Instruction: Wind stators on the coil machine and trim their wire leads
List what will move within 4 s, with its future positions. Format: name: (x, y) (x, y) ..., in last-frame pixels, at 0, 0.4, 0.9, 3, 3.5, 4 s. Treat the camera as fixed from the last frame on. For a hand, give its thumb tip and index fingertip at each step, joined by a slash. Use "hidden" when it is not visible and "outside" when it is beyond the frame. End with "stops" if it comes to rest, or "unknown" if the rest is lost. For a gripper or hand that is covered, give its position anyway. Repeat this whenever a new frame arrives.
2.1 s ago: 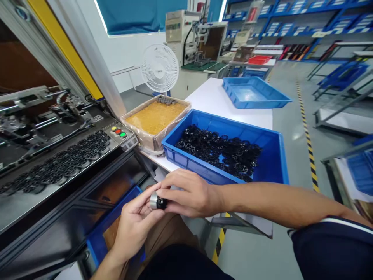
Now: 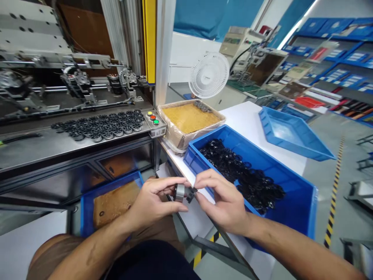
unwound steel stator core: (180, 193) (183, 193) (183, 194) (53, 129) (47, 127) (47, 127)
left hand: (188, 211)/(188, 182) (192, 209)/(190, 182) (191, 210)/(191, 183) (61, 134)/(55, 129) outside outside
right hand: (197, 192)/(195, 190) (195, 203)/(191, 185) (193, 202)/(188, 188) unknown

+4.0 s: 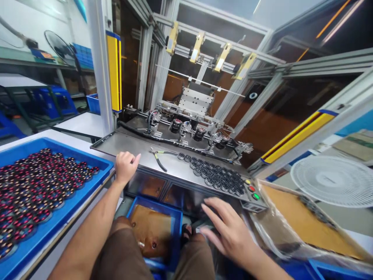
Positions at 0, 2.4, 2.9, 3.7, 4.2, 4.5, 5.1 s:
green-and-black wire cutters: (157, 156) hidden (147, 112) (173, 122) (173, 123) (173, 116) (204, 132)
left hand: (140, 156)/(133, 165) (156, 152)/(153, 148) stops

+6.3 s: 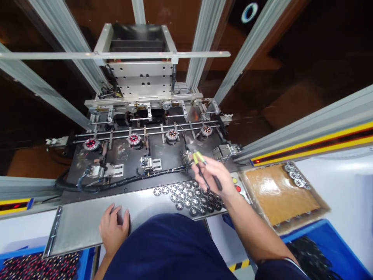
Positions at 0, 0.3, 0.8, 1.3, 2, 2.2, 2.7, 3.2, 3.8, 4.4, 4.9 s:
green-and-black wire cutters: (202, 167) (210, 154) (209, 149) (211, 155) (130, 207) (129, 207) (136, 208) stops
red-wire wound stator: (135, 139) (135, 139) (135, 139) (135, 139) (135, 139) (135, 139) (135, 139) (136, 136) (137, 134) (139, 134) (139, 161)
left hand: (127, 210)/(122, 208) (128, 211)/(122, 208) (128, 210)/(122, 207) (128, 211)/(122, 208) (125, 217)/(132, 219) (129, 216)/(130, 213) (72, 197)/(69, 192) (90, 145)/(87, 138) (93, 144)/(93, 138) (95, 140)/(95, 136) (92, 145)/(91, 140)
right hand: (204, 166)/(193, 158) (212, 150)/(207, 149) (212, 146)/(206, 146) (214, 154)/(205, 152) (128, 221)/(130, 206) (132, 224)/(133, 210) (137, 149)/(135, 145) (136, 139)/(133, 138) (131, 140)/(136, 136) (135, 139)/(138, 136) unknown

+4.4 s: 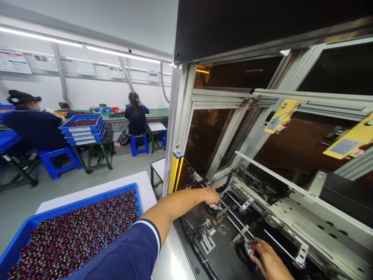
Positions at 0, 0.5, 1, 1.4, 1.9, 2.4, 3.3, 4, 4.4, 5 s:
red-wire wound stator: (214, 204) (215, 204) (191, 231) (165, 245) stops
red-wire wound stator: (252, 247) (231, 275) outside (169, 256) stops
copper-wire wound stator: outside outside outside outside outside outside outside (152, 258) (157, 255) (160, 258)
copper-wire wound stator: outside outside outside outside outside outside hidden outside outside (163, 271)
left hand: (219, 207)/(220, 203) (216, 209)/(217, 203) (189, 240)/(191, 232) (166, 261)/(168, 251) outside outside outside (151, 269)/(152, 264) (156, 263)/(158, 255) (152, 270)/(158, 251)

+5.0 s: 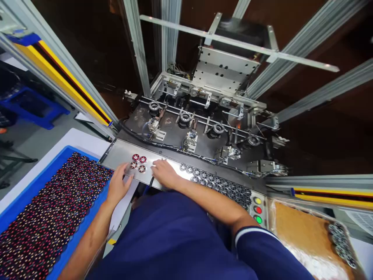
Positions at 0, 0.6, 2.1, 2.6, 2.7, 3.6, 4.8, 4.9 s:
unwound stator with black caps: hidden (180, 174) (160, 188) (155, 113) (155, 104) stops
left hand: (133, 174)/(130, 164) (158, 179)/(157, 168) (157, 199)/(163, 176) (130, 154)/(130, 149) (131, 154)/(130, 150) (135, 157)/(132, 152) stops
right hand: (156, 173)/(156, 171) (178, 177)/(179, 173) (163, 190)/(161, 199) (154, 115)/(156, 122) (154, 104)/(157, 111) (152, 107)/(153, 105) (152, 108)/(155, 106) unknown

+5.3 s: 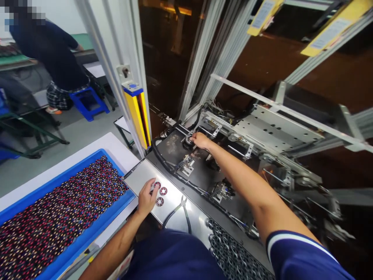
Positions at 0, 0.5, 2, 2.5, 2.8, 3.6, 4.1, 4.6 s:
unwound stator with black caps: hidden hidden hidden (220, 261) (218, 261) (206, 255) (208, 253) (215, 258)
left hand: (157, 186)/(156, 180) (157, 186)/(156, 180) (159, 185)/(157, 180) (169, 208)/(169, 195) (186, 227)/(186, 214) (202, 256)/(202, 236) (205, 260)/(213, 242) (210, 267)/(227, 258)
right hand: (188, 141)/(190, 139) (187, 141)/(189, 137) (190, 147)/(190, 139) (222, 267)/(220, 260) (213, 267)/(211, 262) (207, 264)/(211, 258) (213, 260)/(215, 252) (224, 271)/(208, 269)

